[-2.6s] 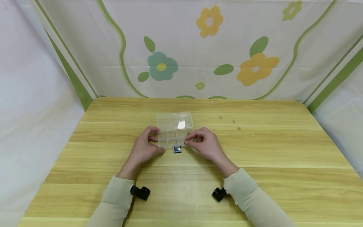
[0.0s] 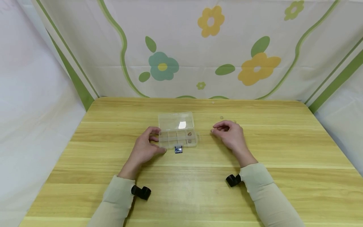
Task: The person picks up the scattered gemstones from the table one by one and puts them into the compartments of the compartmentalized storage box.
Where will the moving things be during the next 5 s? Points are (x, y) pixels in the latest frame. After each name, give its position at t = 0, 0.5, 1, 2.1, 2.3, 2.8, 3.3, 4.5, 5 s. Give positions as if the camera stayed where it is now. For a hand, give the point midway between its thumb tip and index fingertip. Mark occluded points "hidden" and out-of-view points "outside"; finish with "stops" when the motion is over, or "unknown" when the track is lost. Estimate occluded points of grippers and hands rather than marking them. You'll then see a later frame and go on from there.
small clear gemstone: hidden hidden (214, 131) (212, 130) (212, 130) (211, 129) (208, 130) (195, 133) (192, 132)
right hand: (214, 130) (216, 129) (216, 130) (214, 129) (214, 129) (213, 128) (210, 129) (195, 133) (193, 133)

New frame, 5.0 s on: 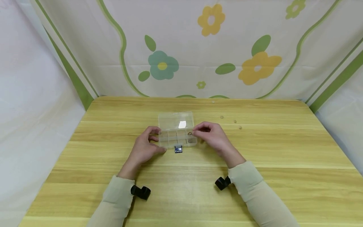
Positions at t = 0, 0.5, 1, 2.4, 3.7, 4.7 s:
small clear gemstone: (192, 132) (189, 130) (183, 131) hidden (184, 135) (184, 135)
right hand: (193, 133) (189, 131) (183, 131) (185, 132) (231, 122) (245, 122)

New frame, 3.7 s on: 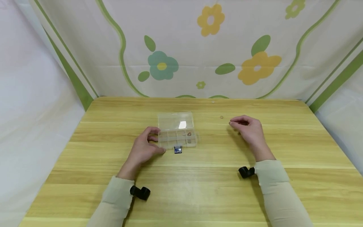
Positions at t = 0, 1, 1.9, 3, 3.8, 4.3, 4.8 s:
small grayish gemstone: (240, 128) (240, 128) (239, 127) (238, 129) (234, 125) (229, 124) (223, 125)
right hand: (231, 122) (245, 122) (241, 126) (241, 127) (237, 125) (232, 124) (224, 126)

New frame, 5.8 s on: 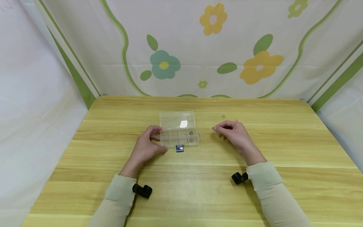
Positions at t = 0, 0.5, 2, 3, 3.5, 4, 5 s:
small grayish gemstone: (213, 128) (209, 129) (202, 133) (195, 133) (189, 134) (181, 134) (175, 139)
right hand: (215, 128) (211, 130) (203, 134) (194, 134) (189, 135) (182, 135) (175, 140)

